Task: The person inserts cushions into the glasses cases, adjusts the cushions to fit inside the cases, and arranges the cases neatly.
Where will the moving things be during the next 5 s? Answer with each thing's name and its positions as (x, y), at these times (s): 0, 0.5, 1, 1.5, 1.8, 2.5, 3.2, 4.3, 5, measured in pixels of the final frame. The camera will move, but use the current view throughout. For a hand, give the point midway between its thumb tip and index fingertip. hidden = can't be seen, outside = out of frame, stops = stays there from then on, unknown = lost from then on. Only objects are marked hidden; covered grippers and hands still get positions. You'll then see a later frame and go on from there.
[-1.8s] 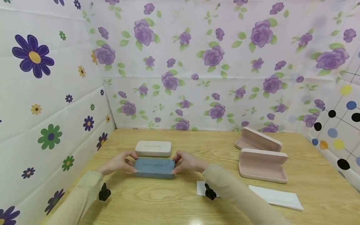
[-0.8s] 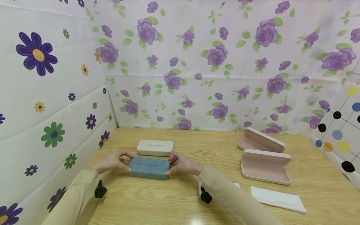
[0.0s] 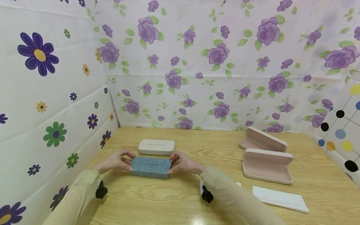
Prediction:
white folded cushion: (220, 189) (220, 189) (220, 189) (220, 189) (220, 189) (220, 189) (227, 190) (222, 164) (230, 158)
left hand: (133, 161) (132, 159) (143, 143) (178, 144) (197, 155) (202, 177) (203, 182) (202, 160) (210, 152)
right hand: (168, 164) (170, 162) (191, 140) (214, 141) (223, 152) (228, 176) (230, 182) (231, 159) (240, 152)

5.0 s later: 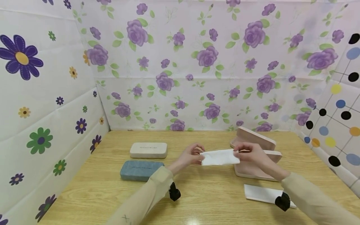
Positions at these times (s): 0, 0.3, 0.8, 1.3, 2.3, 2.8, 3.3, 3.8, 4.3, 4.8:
white folded cushion: (220, 157) (231, 160) (248, 163) (256, 168) stops
left hand: (202, 153) (211, 159) (229, 161) (236, 164) (240, 165) (239, 164) (237, 163) (233, 157) (236, 151) (239, 149)
right hand: (231, 151) (241, 153) (256, 157) (265, 162) (269, 165) (267, 166) (267, 166) (274, 162) (277, 155) (273, 154)

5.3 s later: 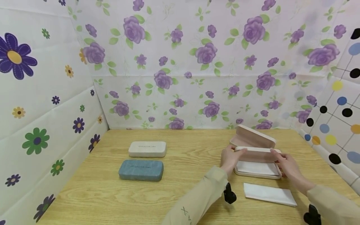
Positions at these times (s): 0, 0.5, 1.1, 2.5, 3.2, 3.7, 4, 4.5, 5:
pale pink glasses case: (258, 162) (257, 163) (257, 164) (257, 166) (258, 168) (257, 168) (251, 168) (236, 165) (218, 156)
left hand: (238, 148) (239, 149) (238, 153) (238, 157) (237, 165) (236, 165) (230, 164) (217, 161) (200, 153)
right hand: (272, 152) (272, 152) (269, 154) (271, 160) (272, 164) (272, 164) (265, 164) (250, 161) (231, 153)

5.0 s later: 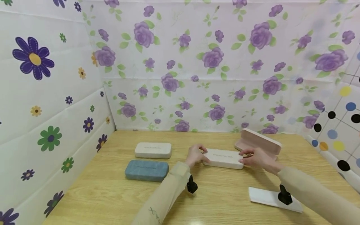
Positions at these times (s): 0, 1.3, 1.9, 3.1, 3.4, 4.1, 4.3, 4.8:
pale pink glasses case: (223, 159) (208, 150) stops
left hand: (205, 156) (191, 148) (192, 148) (241, 174) (248, 182) (250, 187) (249, 188) (249, 184)
right hand: (236, 156) (219, 147) (221, 148) (276, 175) (283, 181) (285, 187) (286, 189) (286, 192)

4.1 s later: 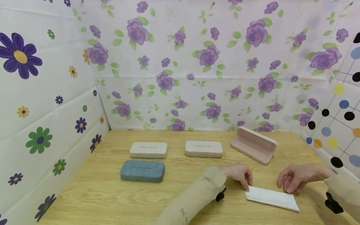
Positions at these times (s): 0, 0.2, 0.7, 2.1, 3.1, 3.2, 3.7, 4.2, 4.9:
white folded cushion: (272, 198) (271, 198) (271, 197) (246, 154) (249, 147) (250, 147) stops
left hand: (246, 186) (245, 186) (245, 183) (226, 146) (230, 140) (232, 140) stops
right hand: (280, 185) (282, 187) (281, 190) (260, 154) (258, 149) (258, 150) (260, 152) stops

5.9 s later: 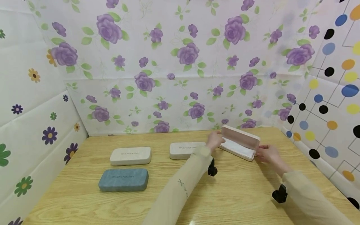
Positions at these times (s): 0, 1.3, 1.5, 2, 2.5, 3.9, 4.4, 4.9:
right hand: (253, 148) (253, 136) (252, 135) (251, 135) (248, 134) (248, 137) stops

